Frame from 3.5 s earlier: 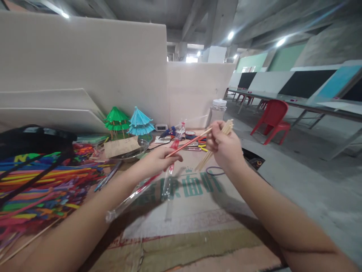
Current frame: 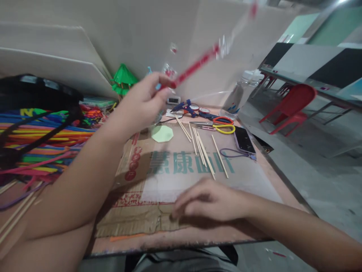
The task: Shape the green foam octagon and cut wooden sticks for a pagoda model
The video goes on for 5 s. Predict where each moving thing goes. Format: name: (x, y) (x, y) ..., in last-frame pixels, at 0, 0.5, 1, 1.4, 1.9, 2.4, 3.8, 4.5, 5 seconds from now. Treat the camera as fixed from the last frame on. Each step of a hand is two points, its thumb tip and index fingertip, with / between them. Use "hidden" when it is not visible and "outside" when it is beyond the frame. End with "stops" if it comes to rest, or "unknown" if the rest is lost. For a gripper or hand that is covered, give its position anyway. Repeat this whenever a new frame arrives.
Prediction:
clear plastic wrapper with red print: (201, 62) (350, 169) outside hidden hidden hidden hidden hidden hidden
bunch of wooden sticks: (201, 148) (201, 148) (201, 148) (201, 148) (196, 146) (198, 146) (189, 135) (195, 130) (195, 130)
dark blue pipe cutter: (205, 115) (205, 115) (205, 115) (205, 115) (205, 115) (211, 117) (257, 86) (205, 117) (204, 119)
left hand: (175, 101)/(179, 89) (229, 164)/(227, 119) (177, 117)/(177, 114) (190, 146)/(193, 139) (189, 149)/(197, 146) (191, 145)/(198, 145) (192, 137)/(191, 139) (204, 103)/(203, 105) (214, 112)/(213, 118)
right hand: (182, 204)/(173, 196) (263, 134)/(234, 145) (336, 235)/(302, 204) (208, 163)/(205, 145) (200, 148)/(194, 140) (217, 121)/(215, 118) (255, 85)/(253, 85) (223, 122)/(200, 128) (206, 122)/(198, 125)

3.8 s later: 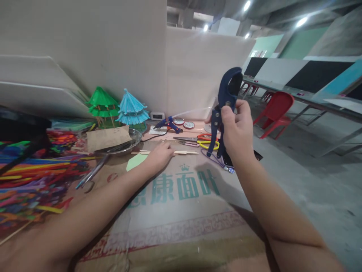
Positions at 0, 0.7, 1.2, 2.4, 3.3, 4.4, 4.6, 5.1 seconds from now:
dark blue pipe cutter: (225, 106) (177, 139) (177, 141) (157, 139) (104, 109) (206, 114) (222, 115) (201, 131)
smartphone with purple strap: (227, 160) (227, 160) (227, 160) (227, 160) (236, 162) hidden hidden hidden
wooden stick: hidden hidden hidden hidden hidden hidden (175, 156) (161, 118)
left hand: (175, 155)/(175, 156) (171, 128)/(174, 127) (180, 138)/(187, 139) (171, 132)/(173, 128) (108, 89)/(123, 86) (170, 154)/(171, 157) (170, 154)/(170, 157) (155, 127)/(163, 125)
right hand: (221, 107)/(221, 105) (188, 149)/(172, 152) (173, 148)/(171, 148) (183, 181)/(151, 172) (233, 169)/(233, 151) unknown

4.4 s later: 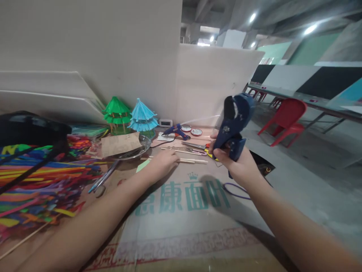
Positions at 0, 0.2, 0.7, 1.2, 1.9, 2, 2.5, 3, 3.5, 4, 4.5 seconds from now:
dark blue pipe cutter: (220, 126) (234, 127) (212, 141) (204, 154) (208, 156) (207, 157) (209, 158) (213, 164) (222, 170) stops
wooden stick: hidden (183, 164) (174, 129) (189, 151) (193, 154) (192, 156) (194, 158) (197, 166) (206, 173) (203, 175) (203, 176)
left hand: (178, 162)/(179, 165) (178, 162)/(178, 165) (168, 137)/(175, 135) (180, 153)/(192, 158) (178, 155)/(195, 160) (177, 156)/(194, 162) (178, 158)/(198, 160) (183, 163)/(204, 165) (187, 170)/(203, 176) (185, 168)/(197, 177) (185, 168)/(192, 181)

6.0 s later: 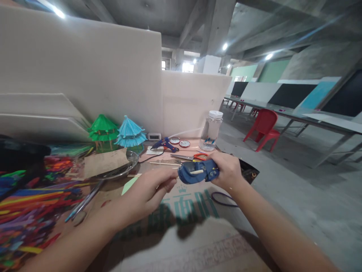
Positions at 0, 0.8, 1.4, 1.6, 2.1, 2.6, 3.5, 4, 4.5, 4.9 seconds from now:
dark blue pipe cutter: (199, 172) (193, 176) (247, 125) (240, 122) (274, 105) (359, 105) (299, 125) (280, 129) (244, 124) (227, 136)
wooden stick: (180, 175) (171, 167) (164, 174) hidden hidden hidden hidden hidden hidden hidden
left hand: (172, 179)/(171, 191) (171, 168)/(173, 175) (165, 174)/(167, 176) (177, 167)/(176, 171) unknown
right hand: (207, 165)/(206, 163) (201, 166)/(198, 163) (225, 138)/(225, 140) (225, 137)/(225, 138) (245, 129)/(244, 130) (287, 119)/(280, 120) (255, 132)/(253, 124) (240, 139)/(237, 129) (213, 149)/(212, 141) (208, 152)/(208, 150)

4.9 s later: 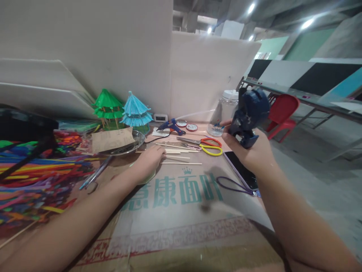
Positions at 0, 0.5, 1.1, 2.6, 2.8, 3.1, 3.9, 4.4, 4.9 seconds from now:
dark blue pipe cutter: (249, 117) (245, 119) (209, 140) (212, 153) (213, 154) (213, 155) (214, 147) (255, 124) (266, 120)
wooden stick: (175, 159) (176, 163) (176, 127) (193, 155) (194, 155) (194, 157) (181, 145) (169, 153) hidden
left hand: (165, 155)/(165, 158) (165, 159)/(164, 164) (157, 139)/(164, 141) (171, 154)/(175, 160) (172, 156)/(176, 162) (174, 158)/(178, 164) (169, 148)/(172, 153) (164, 154)/(167, 156) (193, 155)/(192, 159)
right hand: (223, 135)/(223, 133) (224, 135)/(224, 129) (218, 145)/(212, 127) (221, 148)/(220, 133) (221, 149)/(220, 140) (222, 149)/(220, 143) (224, 144)/(223, 139) (249, 129)/(251, 121) (256, 129)/(260, 121)

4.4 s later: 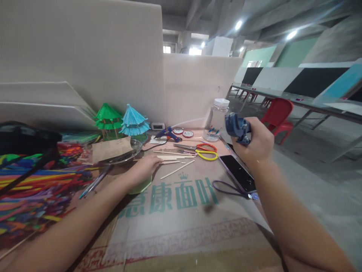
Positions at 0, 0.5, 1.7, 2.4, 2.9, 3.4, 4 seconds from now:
dark blue pipe cutter: (239, 128) (246, 125) (222, 127) (220, 140) (229, 140) (222, 141) (205, 144)
wooden stick: hidden hidden hidden hidden (170, 165) (168, 164) (160, 134)
left hand: (160, 161)/(164, 163) (189, 161)/(188, 164) (246, 261)/(253, 260) (222, 236)/(223, 242) (158, 157)/(160, 160) (160, 162)/(159, 168) (150, 142)/(156, 140)
right hand: (234, 134)/(235, 127) (239, 133)/(241, 126) (227, 139)/(228, 127) (230, 143)/(229, 132) (235, 142)/(230, 128) (230, 143)/(226, 128) (215, 150)/(211, 133)

